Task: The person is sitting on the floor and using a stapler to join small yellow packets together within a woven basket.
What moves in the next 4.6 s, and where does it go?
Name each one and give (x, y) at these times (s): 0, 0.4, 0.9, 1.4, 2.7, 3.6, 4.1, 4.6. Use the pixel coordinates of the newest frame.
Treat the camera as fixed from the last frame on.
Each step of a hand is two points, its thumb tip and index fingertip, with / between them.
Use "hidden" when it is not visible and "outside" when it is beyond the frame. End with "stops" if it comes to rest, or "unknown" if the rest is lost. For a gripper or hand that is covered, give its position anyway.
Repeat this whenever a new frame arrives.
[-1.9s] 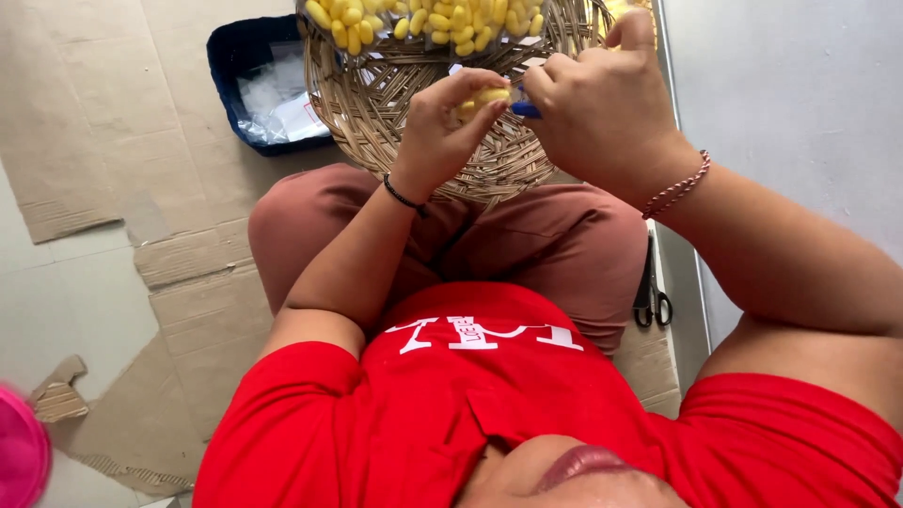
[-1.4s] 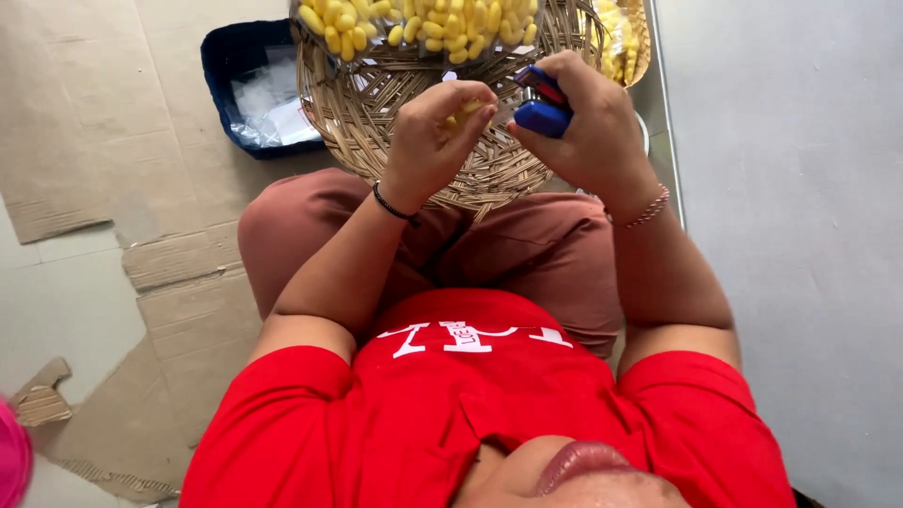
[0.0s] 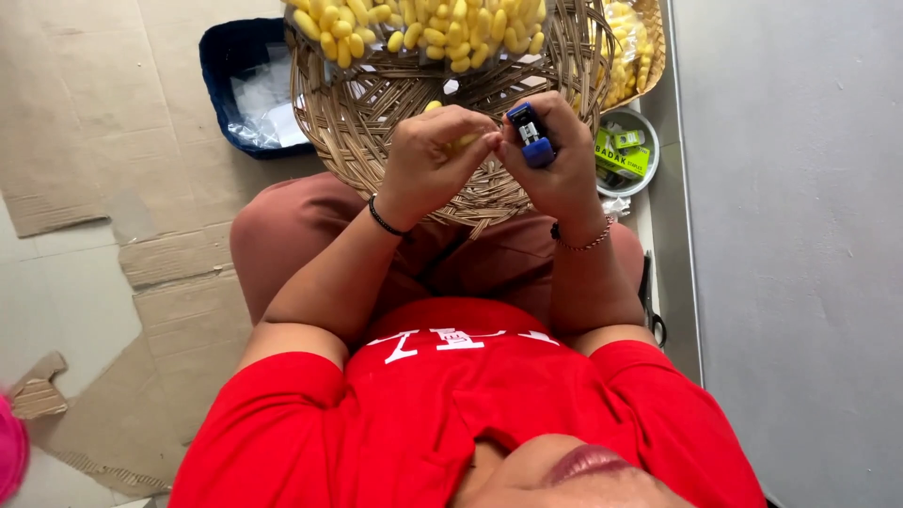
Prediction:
blue stapler: (531, 135) (537, 131) (538, 131) (541, 129) (535, 138) (520, 140) (508, 138) (526, 135)
left hand: (498, 138)/(496, 139) (500, 138)/(499, 132) (500, 133)/(501, 130) (498, 134)/(500, 133) (502, 130)/(498, 120) (525, 171)/(508, 118) (518, 162)/(505, 116) (504, 124)/(508, 119)
right hand: (492, 137)/(514, 125) (497, 142)/(518, 121) (498, 137)/(519, 121) (499, 134)/(520, 121) (515, 165)/(534, 112) (508, 157)/(543, 134) (495, 147)/(536, 136) (515, 147)/(553, 127)

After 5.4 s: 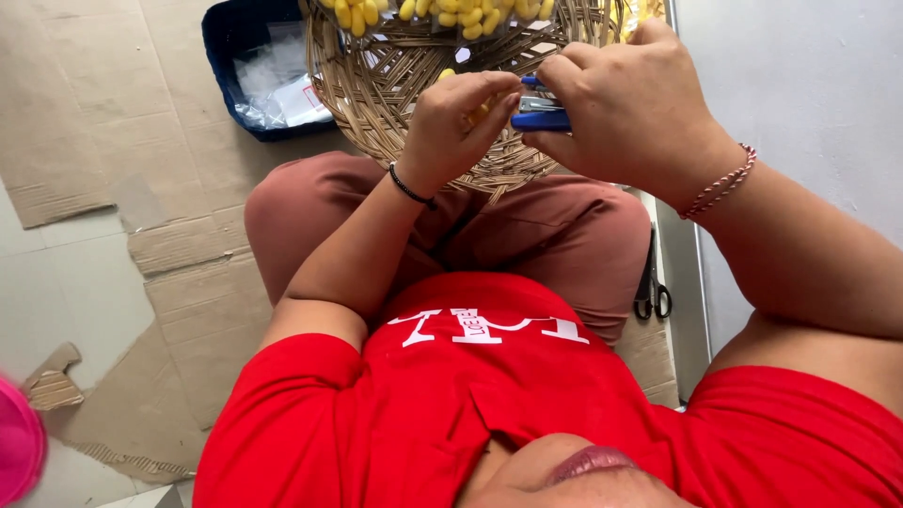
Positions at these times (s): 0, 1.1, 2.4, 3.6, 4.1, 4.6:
blue stapler: (540, 109) (518, 117) (496, 127) stops
small clear packet of yellow pieces: (483, 107) (487, 113) (475, 74) (501, 79) (489, 88) (489, 86)
left hand: (516, 99)/(517, 91) (532, 157)/(513, 92) (477, 76)/(466, 57) (513, 106)/(471, 38) (496, 94)/(488, 50) (501, 97)/(472, 30)
right hand: (523, 134)/(566, 89) (508, 121)/(549, 108) (498, 113)/(504, 43) (508, 94)/(524, 92) (500, 102)/(507, 88) (494, 107)/(504, 103)

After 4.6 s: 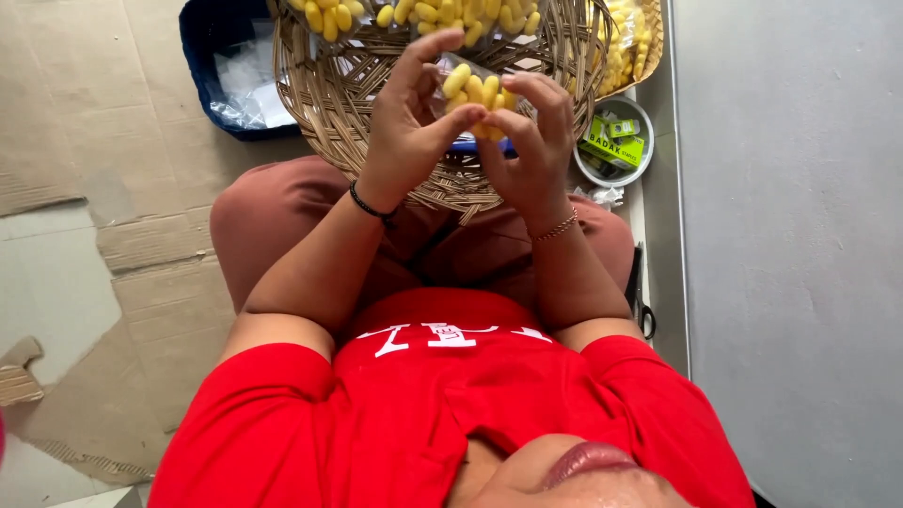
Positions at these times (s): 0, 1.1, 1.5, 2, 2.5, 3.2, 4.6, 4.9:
small clear packet of yellow pieces: (477, 96) (644, 28) (631, 22) (631, 22) hidden hidden hidden hidden
small clear packet of yellow pieces: hidden hidden hidden hidden hidden (428, 92) (454, 116) (456, 116)
left hand: (488, 109)/(459, 36) (367, 39)/(366, 16) (207, 6)/outside (248, 2)/outside (396, 50)/outside (455, 111)/(453, 81) (481, 136)/(461, 84) (479, 135)/(460, 92)
right hand: (480, 119)/(491, 116) (655, 37)/(668, 23) (645, 63)/(652, 50) (665, 72)/(670, 67) outside (432, 113)/(447, 104) (500, 105)/(499, 113) (497, 105)/(501, 113)

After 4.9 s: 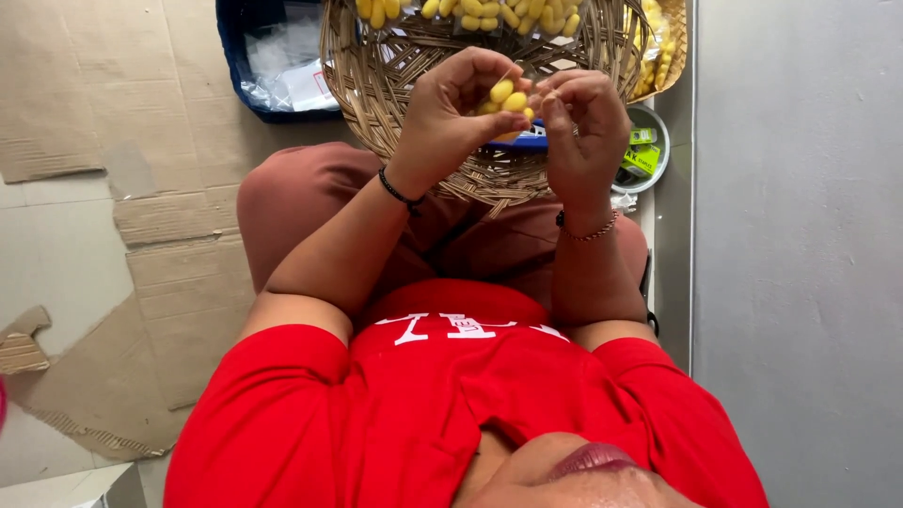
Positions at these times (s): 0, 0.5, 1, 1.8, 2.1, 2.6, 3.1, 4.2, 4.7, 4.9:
blue stapler: (523, 138) (523, 138) (523, 138) (523, 138) (523, 138) (523, 138) (523, 138) (613, 87) (588, 91) (596, 93)
small clear packet of yellow pieces: (509, 103) (511, 102) (502, 109) (499, 124) (505, 115) (503, 106) (499, 103) (498, 94) (503, 106) (501, 104)
left hand: (530, 124)/(516, 79) (522, 106)/(517, 78) (527, 114)/(520, 97) (528, 108)/(520, 107) (537, 140)/(530, 86) (527, 111)/(529, 96) (525, 107)/(523, 108) (526, 101)/(511, 93) (535, 118)/(520, 109) (531, 112)/(517, 106)
right hand: (553, 95)/(555, 103) (550, 97)/(550, 104) (544, 100)/(547, 105) (526, 117)/(534, 104) (536, 107)/(542, 114) (540, 104)/(544, 113) (539, 109)/(543, 118) (580, 112)/(602, 60) (539, 100)/(582, 70) (563, 104)/(579, 71)

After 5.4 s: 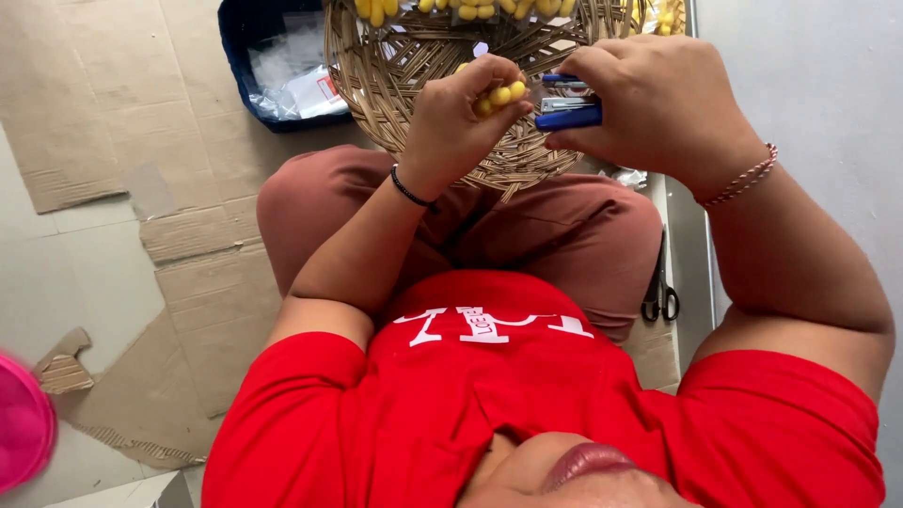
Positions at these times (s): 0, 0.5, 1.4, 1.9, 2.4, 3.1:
blue stapler: (567, 104) (590, 68) (588, 73) (598, 93) (573, 111) (571, 109)
right hand: (550, 147)/(568, 74) (551, 104)/(569, 59) (543, 102)/(569, 69) (569, 149)/(585, 63) (549, 146)/(600, 103) (552, 138)/(601, 102)

